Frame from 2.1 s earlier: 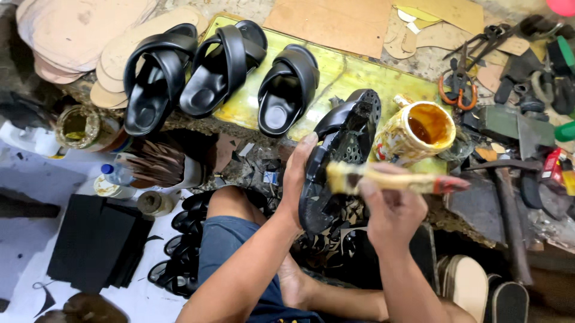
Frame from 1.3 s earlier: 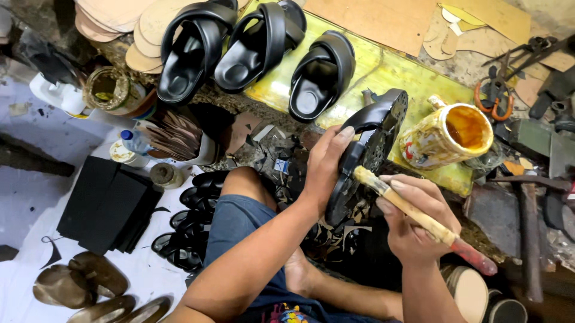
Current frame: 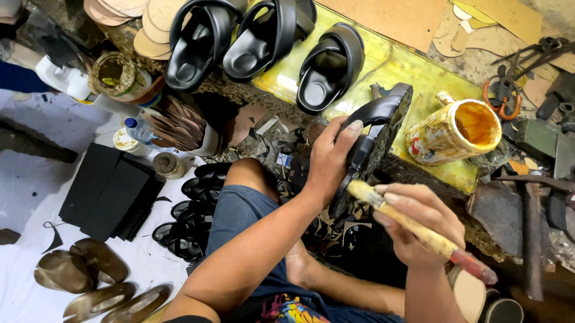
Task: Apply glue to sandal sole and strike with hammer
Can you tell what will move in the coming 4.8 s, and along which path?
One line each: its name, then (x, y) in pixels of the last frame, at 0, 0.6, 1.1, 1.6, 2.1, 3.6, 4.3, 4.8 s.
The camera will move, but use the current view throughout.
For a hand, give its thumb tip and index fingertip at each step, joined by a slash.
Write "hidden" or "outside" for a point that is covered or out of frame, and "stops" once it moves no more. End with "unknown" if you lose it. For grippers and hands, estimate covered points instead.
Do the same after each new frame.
black cross-strap sandal: (372, 148) (374, 149) (377, 157) (376, 157) (361, 157) (267, 218) (248, 221) (262, 215)
glue brush with red-tipped handle: (420, 231) (411, 237) (437, 230) (435, 226) (426, 184) (318, 194) (294, 211) (317, 238)
left hand: (356, 126)/(362, 131) (355, 127)/(363, 134) (357, 134)/(365, 128) (357, 138)/(368, 130) (336, 138)/(351, 131) (251, 192)/(264, 192) (254, 232)/(240, 190) (261, 202)/(263, 185)
right hand: (381, 216)/(388, 202) (371, 230)/(375, 214) (387, 207)/(401, 197) (386, 203)/(400, 193) (390, 185)/(398, 179) (298, 196)/(302, 199) (273, 218)/(279, 208) (283, 227)/(298, 218)

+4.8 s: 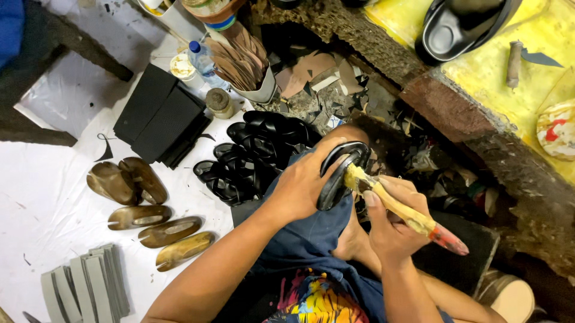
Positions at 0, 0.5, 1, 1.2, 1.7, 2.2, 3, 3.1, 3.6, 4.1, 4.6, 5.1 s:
black cross-strap sandal: (341, 172) (346, 174) (347, 174) (345, 173) (346, 173) (328, 158) (409, 164) (414, 169) (412, 174) (399, 192) (391, 202) (388, 202)
glue brush with red-tipped handle: (404, 211) (417, 224) (397, 238) (406, 228) (421, 211) (536, 203) outside outside (499, 198) (502, 214) (478, 222) (475, 217)
left hand: (348, 157)/(346, 139) (351, 163)/(350, 143) (354, 162)/(353, 144) (351, 162)/(351, 142) (355, 159)/(354, 143) (332, 182)/(352, 143) (415, 150)/(424, 129) (421, 155)/(428, 137) (414, 167)/(417, 159) (405, 173)/(400, 182) (391, 183)/(381, 188) (404, 190)/(386, 196)
right hand: (365, 190)/(385, 184) (376, 210)/(385, 200) (360, 219)/(369, 208) (368, 214)/(379, 202) (379, 185)/(393, 185) (497, 183)/(528, 185) outside (532, 204)/(559, 197) (451, 175)/(468, 169) (450, 190)/(462, 182) (442, 210)/(441, 196) (462, 212)/(434, 193)

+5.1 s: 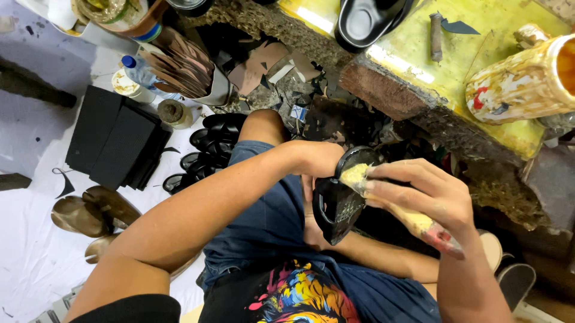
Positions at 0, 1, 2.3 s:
black cross-strap sandal: (341, 196) (337, 184) (339, 172)
glue brush with red-tipped handle: (402, 210) (394, 191) outside
left hand: (353, 182)/(340, 189) (350, 176)/(343, 182) (309, 128)/(340, 131)
right hand: (389, 208)/(366, 190) (374, 185)/(376, 178) outside

